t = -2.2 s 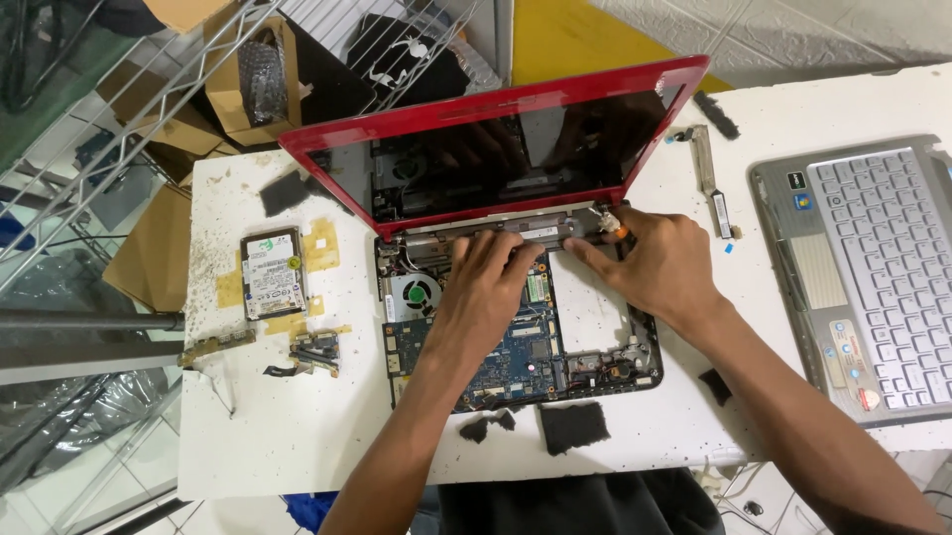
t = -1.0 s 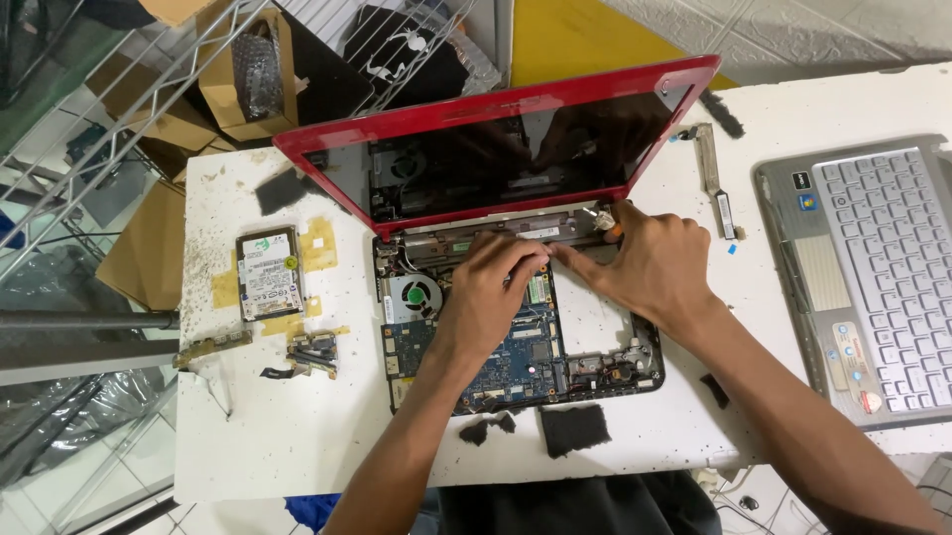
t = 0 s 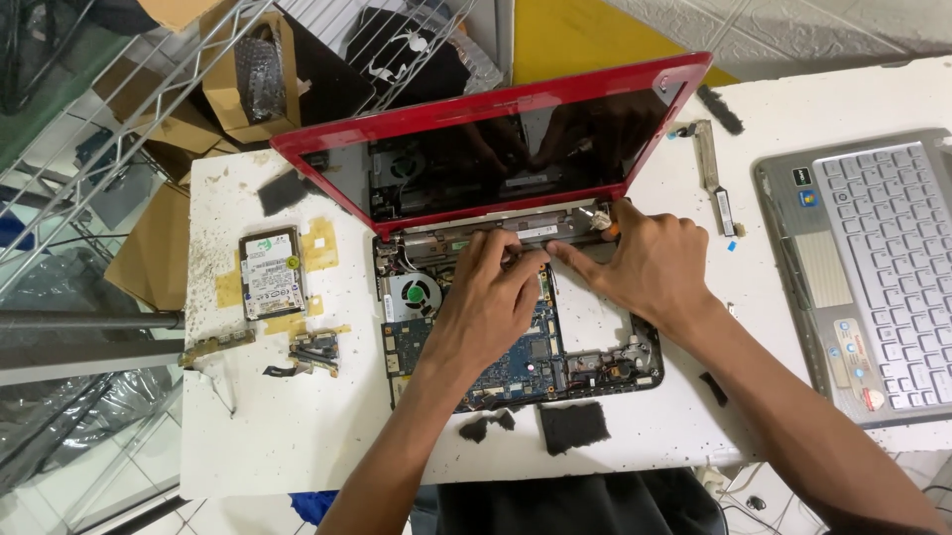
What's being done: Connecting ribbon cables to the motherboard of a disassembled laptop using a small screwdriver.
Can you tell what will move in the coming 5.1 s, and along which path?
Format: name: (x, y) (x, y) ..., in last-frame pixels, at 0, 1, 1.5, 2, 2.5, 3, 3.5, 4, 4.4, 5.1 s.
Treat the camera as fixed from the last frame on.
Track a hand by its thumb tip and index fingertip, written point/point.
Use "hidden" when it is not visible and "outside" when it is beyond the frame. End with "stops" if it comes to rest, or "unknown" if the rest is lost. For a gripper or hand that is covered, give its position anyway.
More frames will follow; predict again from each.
left hand: (532, 271)/(543, 268) (553, 283)/(542, 265) (548, 286)/(542, 267) (555, 285)/(540, 267) (554, 282)/(541, 266) (549, 301)/(549, 296) (542, 300)/(547, 299) (539, 284)/(541, 294) (538, 289)/(536, 300) (546, 291)/(536, 297)

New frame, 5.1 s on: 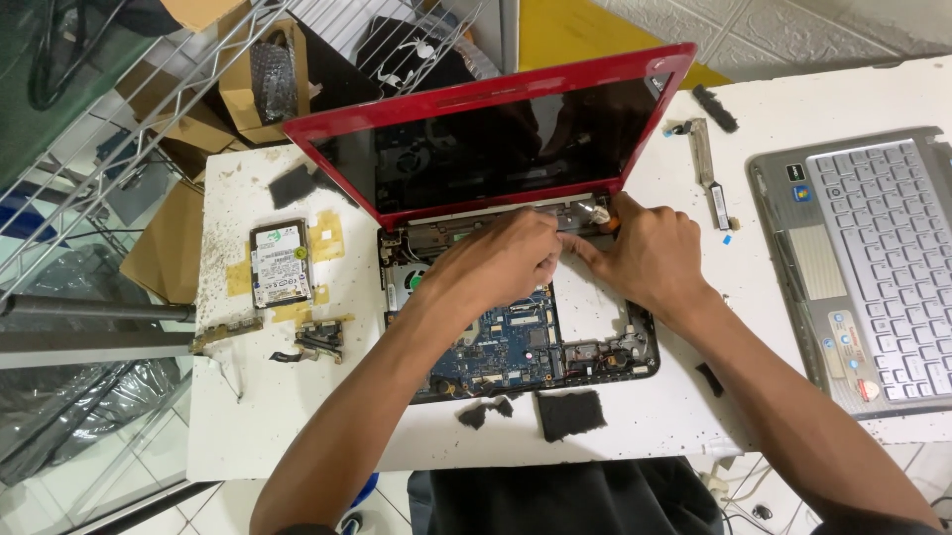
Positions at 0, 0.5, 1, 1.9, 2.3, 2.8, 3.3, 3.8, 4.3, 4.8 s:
left hand: (543, 277)/(534, 282) (553, 265)/(550, 274) (552, 267)/(557, 281) (551, 261)/(560, 259) (544, 278)/(548, 274) (556, 272)/(535, 282) (542, 276)/(529, 282) (535, 274)/(530, 277) stops
right hand: (564, 239)/(616, 230) (569, 240)/(620, 232) (584, 246)/(625, 235) (578, 236)/(620, 231) (564, 238)/(618, 232) (557, 242)/(618, 232) (560, 239)/(619, 231) (570, 240)/(620, 232) stops

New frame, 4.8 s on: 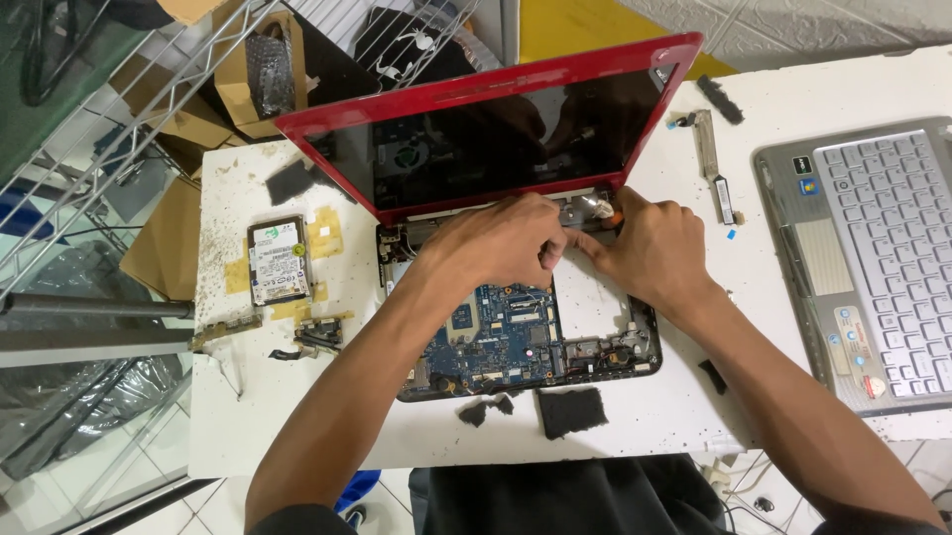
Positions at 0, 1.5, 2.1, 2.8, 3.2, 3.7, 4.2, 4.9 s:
left hand: (535, 274)/(535, 273) (541, 281)/(544, 276) (536, 278)/(541, 281) (535, 273)/(539, 276) (540, 279)/(545, 278) (539, 280)/(543, 279) (521, 252)/(515, 258) (534, 266)/(543, 262)
right hand: (567, 236)/(619, 226) (568, 237)/(620, 227) (563, 241)/(622, 229) (569, 242)/(622, 231) (572, 239)/(623, 230) (568, 238)/(620, 230) (562, 240)/(622, 235) (589, 234)/(621, 231)

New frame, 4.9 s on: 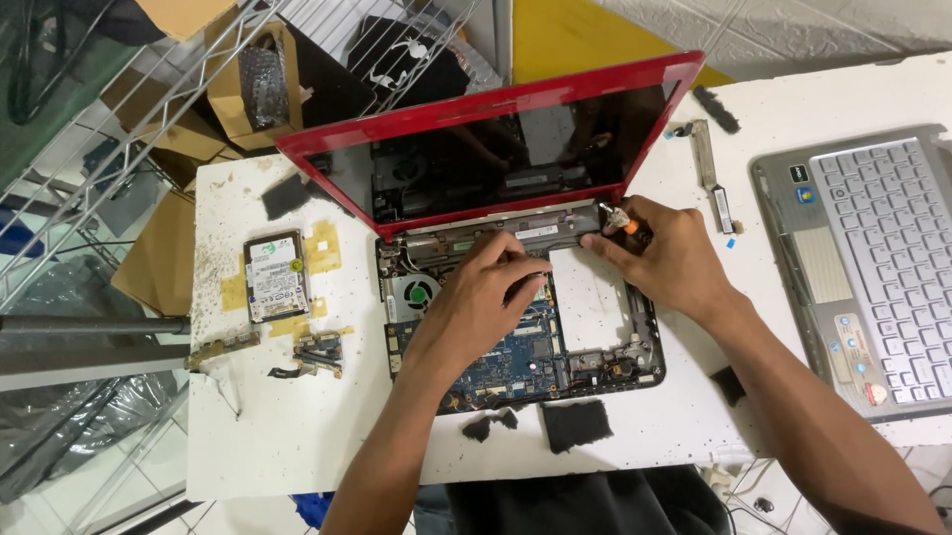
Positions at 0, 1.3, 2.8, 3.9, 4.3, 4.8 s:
small orange and black screwdriver: (629, 226) (627, 229) (609, 247) (614, 247) (618, 249) (642, 220)
left hand: (537, 280)/(546, 276) (539, 279)/(541, 277) (504, 295)/(542, 298) (509, 295)/(536, 305) (517, 295)/(536, 306) (522, 295)/(548, 296)
right hand: (590, 246)/(622, 242) (607, 241)/(616, 226) (580, 248)/(578, 234) (588, 253)/(589, 238) (606, 255)/(601, 239) (610, 242)/(620, 226)

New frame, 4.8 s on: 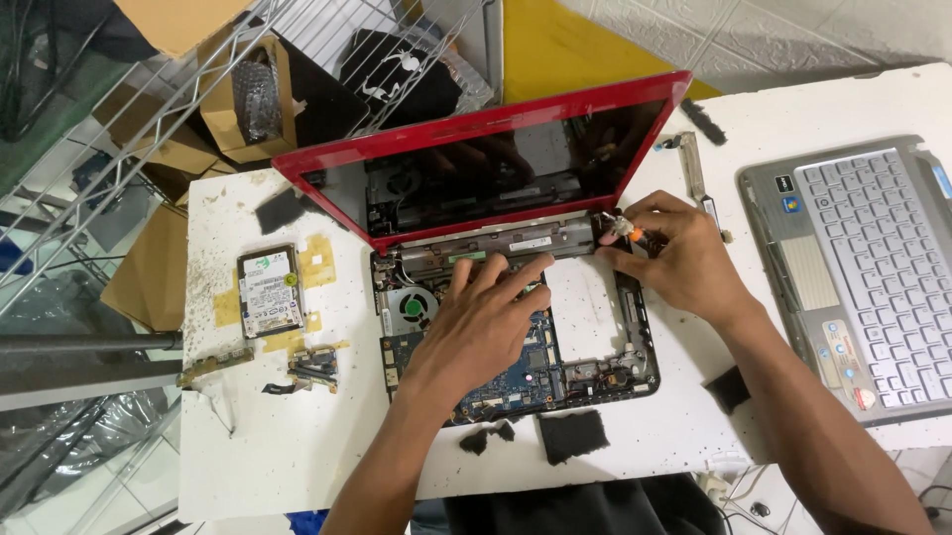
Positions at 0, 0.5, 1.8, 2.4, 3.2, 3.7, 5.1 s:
small orange and black screwdriver: (634, 233) (630, 236) (668, 225) (637, 252) (631, 253) (650, 243) (554, 265)
left hand: (518, 309)/(543, 309) (529, 309)/(554, 301) (586, 310)/(603, 262) (570, 307)/(589, 265) (489, 274)/(534, 264) (520, 355)/(534, 334) (371, 297)/(390, 285)
right hand: (603, 255)/(612, 240) (606, 258)/(611, 247) (647, 240)/(651, 239) (625, 260)/(609, 246) (603, 257)/(630, 263) (608, 241)/(663, 270) (524, 286)/(527, 284)

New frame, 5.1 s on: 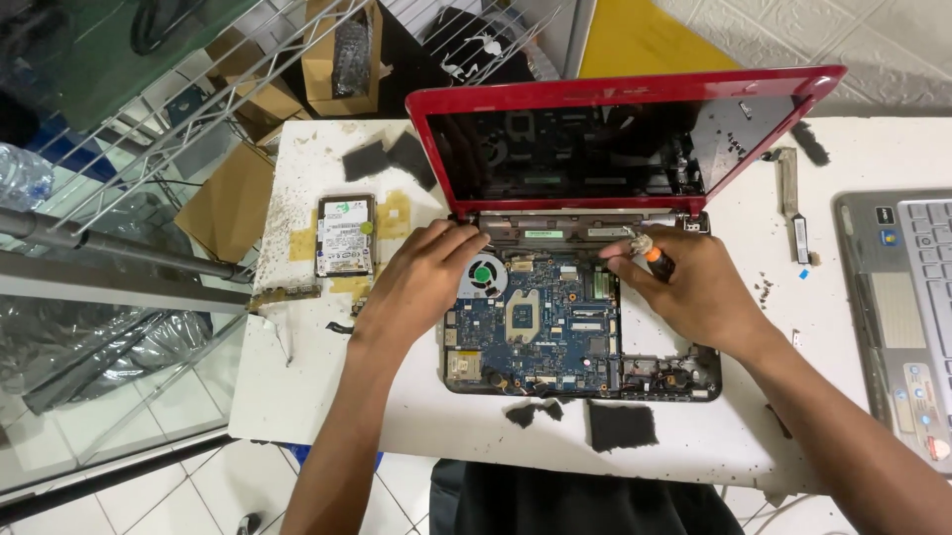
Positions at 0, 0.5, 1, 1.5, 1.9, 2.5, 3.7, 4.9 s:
small orange and black screwdriver: (652, 253) (645, 250) (645, 256) (639, 257) (636, 255) (634, 274) (650, 272) (631, 248)
left hand: (461, 254)/(483, 246) (467, 261)/(485, 257) (457, 251)/(480, 255) (450, 250)/(483, 249) (454, 259)/(483, 257) (464, 271)/(512, 251) (539, 287)/(574, 255) (523, 266)/(537, 251)
right hand: (617, 269)/(619, 267) (630, 255)/(627, 239) (633, 261)/(615, 240) (624, 261)/(609, 240) (623, 257)/(617, 244) (642, 263)/(608, 251) (653, 265)/(628, 260) (634, 259)/(620, 240)

